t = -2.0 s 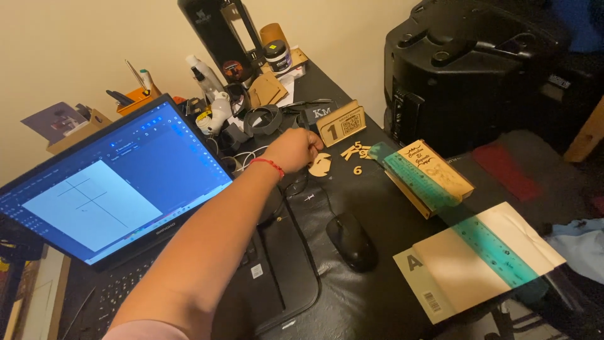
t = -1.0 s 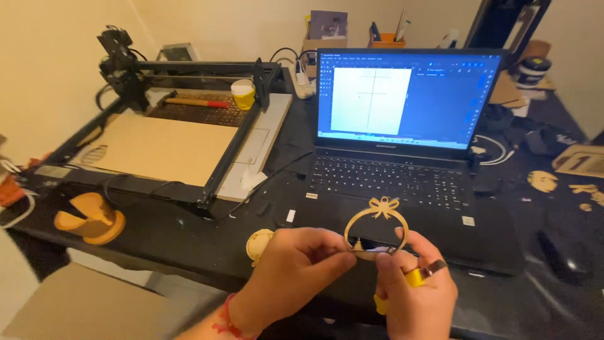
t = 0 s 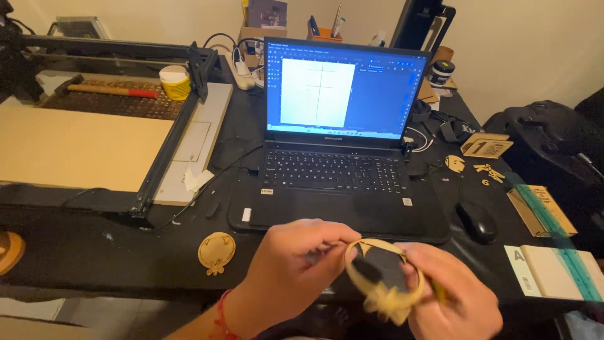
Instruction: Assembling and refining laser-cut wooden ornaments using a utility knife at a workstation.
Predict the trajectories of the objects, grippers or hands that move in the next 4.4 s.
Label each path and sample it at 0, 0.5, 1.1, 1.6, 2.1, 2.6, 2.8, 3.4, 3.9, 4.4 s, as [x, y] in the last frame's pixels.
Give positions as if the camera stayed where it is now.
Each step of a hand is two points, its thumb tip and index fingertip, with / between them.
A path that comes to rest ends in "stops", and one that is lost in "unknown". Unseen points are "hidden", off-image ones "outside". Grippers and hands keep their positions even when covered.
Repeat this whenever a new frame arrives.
wooden ring ornament with bow: [383, 276] [408, 293] [401, 287] [394, 213] [405, 223] [404, 220] [404, 218] [403, 218] [408, 224] [409, 226]
yellow utility knife: [438, 289] [470, 249] [452, 300] [426, 256] [416, 252] [413, 253] [410, 254] [405, 256] [413, 255] [414, 256]
left hand: [352, 245]/[359, 251] [375, 262]/[384, 251] [391, 256]/[398, 241] [388, 232]/[386, 248] [394, 239]/[401, 232] [394, 236]/[397, 240] [394, 236]/[395, 242] [393, 234]/[393, 238] [396, 234]/[395, 228] [395, 236]/[396, 230]
right hand: [406, 259]/[405, 251] [425, 277]/[439, 270] [412, 277]/[415, 266] [422, 270]/[403, 240] [408, 256]/[402, 232] [407, 257]/[404, 234] [403, 259]/[399, 237] [400, 262]/[393, 238] [407, 261]/[404, 235] [409, 262]/[408, 236]

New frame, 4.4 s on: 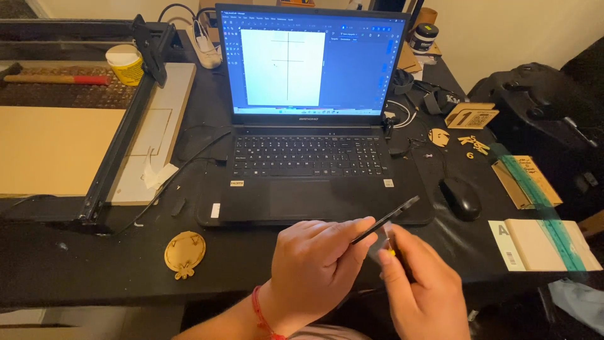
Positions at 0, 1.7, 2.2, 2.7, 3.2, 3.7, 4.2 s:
wooden ring ornament with bow: [384, 220] [420, 98] [415, 101] [409, 104] [399, 110] stops
wooden ring ornament with bow: [185, 253] [185, 253] [185, 253] [204, 258] [316, 260] [304, 264] [298, 271]
yellow utility knife: [392, 250] hidden hidden hidden [375, 255] [390, 260] [373, 258]
right hand: [387, 256]/[386, 227] [432, 96]/[436, 102] [375, 137]/[375, 138] unknown

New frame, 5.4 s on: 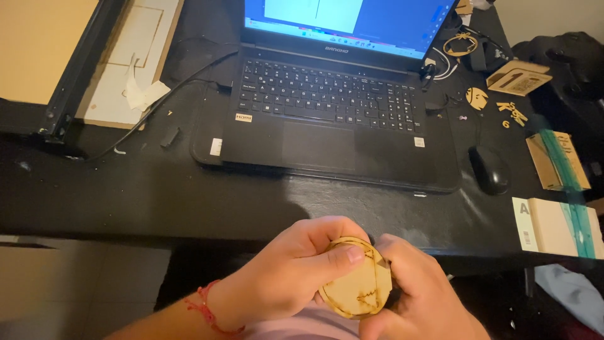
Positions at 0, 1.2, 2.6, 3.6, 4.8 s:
wooden ring ornament with bow: [355, 278] [357, 277] [355, 262] [323, 207] [332, 209]
yellow utility knife: hidden [389, 278] hidden [360, 225] [361, 234]
left hand: [360, 253]/[364, 264] [360, 253]/[366, 267] [354, 237]/[360, 251] [324, 211]/[330, 192] [311, 202]/[326, 196]
right hand: [373, 327]/[372, 277] [377, 328]/[366, 272] [373, 309]/[365, 267] [338, 219]/[336, 222] [337, 219]/[357, 227]

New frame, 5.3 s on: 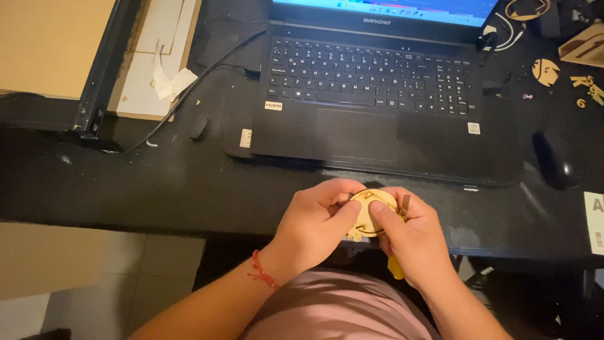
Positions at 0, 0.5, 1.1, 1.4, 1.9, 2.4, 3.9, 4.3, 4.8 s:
wooden ring ornament with bow: [372, 212] [371, 214] [366, 205] [362, 207] [363, 208] [369, 225] [387, 231] [385, 227] [386, 236]
yellow utility knife: [399, 236] [400, 237] [408, 231] [399, 209] [413, 231] [456, 255] [416, 231] [414, 232] [460, 256]
round wooden cutout scrap: hidden hidden hidden hidden [363, 212] [361, 197] stops
left hand: [353, 204]/[364, 206] [352, 205]/[368, 198] [348, 199]/[361, 185] [352, 194]/[360, 188] [356, 197]/[366, 191] [370, 210]/[377, 205] [390, 225]/[384, 242] [388, 218]/[369, 240] [388, 213]/[400, 210]
right hand: [376, 204]/[373, 207] [375, 203]/[380, 214] [377, 203]/[372, 197] [380, 203]/[370, 198] [379, 206]/[381, 204] [463, 223]/[419, 194] [416, 245]/[426, 259] [418, 250]/[425, 258] [430, 250]/[424, 249]

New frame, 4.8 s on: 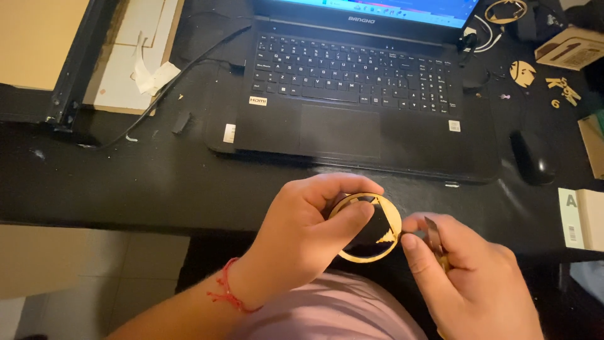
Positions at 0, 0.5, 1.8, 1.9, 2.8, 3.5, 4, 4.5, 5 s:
wooden ring ornament with bow: [365, 228] [360, 218] [359, 204] [360, 204] [357, 204] [362, 220] [361, 228] [381, 199] [416, 201]
yellow utility knife: [438, 248] hidden hidden hidden [423, 244] [415, 251] [416, 253] [433, 239] [445, 269]
left hand: [367, 205]/[380, 203] [361, 201]/[363, 212] [358, 189]/[358, 197] [359, 188]/[359, 197] [355, 191]/[350, 201] [362, 195]/[368, 191] [369, 199]/[360, 211] [353, 195]/[364, 193] [368, 204]/[388, 200]
right hand: [409, 242]/[405, 242] [412, 255]/[395, 237] [393, 238]/[385, 205] [394, 238]/[384, 203] [392, 234]/[388, 204] [385, 200]/[388, 223] [384, 208]/[388, 225] [409, 218]/[407, 213] [421, 235]/[445, 239]

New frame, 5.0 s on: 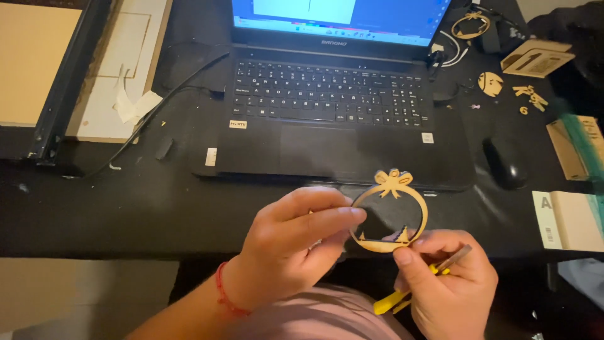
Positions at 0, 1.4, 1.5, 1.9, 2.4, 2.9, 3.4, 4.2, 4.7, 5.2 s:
wooden ring ornament with bow: [388, 215] [349, 274] [348, 275] [359, 302] [362, 300] [368, 310] [370, 301] [381, 187] [377, 192] [380, 196]
yellow utility knife: [423, 280] [395, 323] [407, 306] [414, 291] hidden hidden hidden hidden [413, 155] hidden
left hand: [341, 222]/[357, 218] [337, 237]/[349, 226] [336, 239]/[349, 230] [355, 258]/[363, 253] [356, 261]/[365, 255] [361, 272]/[374, 264] [363, 262]/[373, 254] [396, 167]/[404, 171] [392, 177]/[400, 177] [390, 161]/[397, 167]
right hand: [399, 247]/[421, 250] [414, 287]/[387, 315] [424, 296]/[392, 307] [413, 326]/[400, 297] [416, 330]/[410, 305] [360, 312]/[401, 309] [394, 291]/[401, 303] [413, 210]/[420, 205] [416, 199]/[395, 184] [408, 213]/[402, 171]

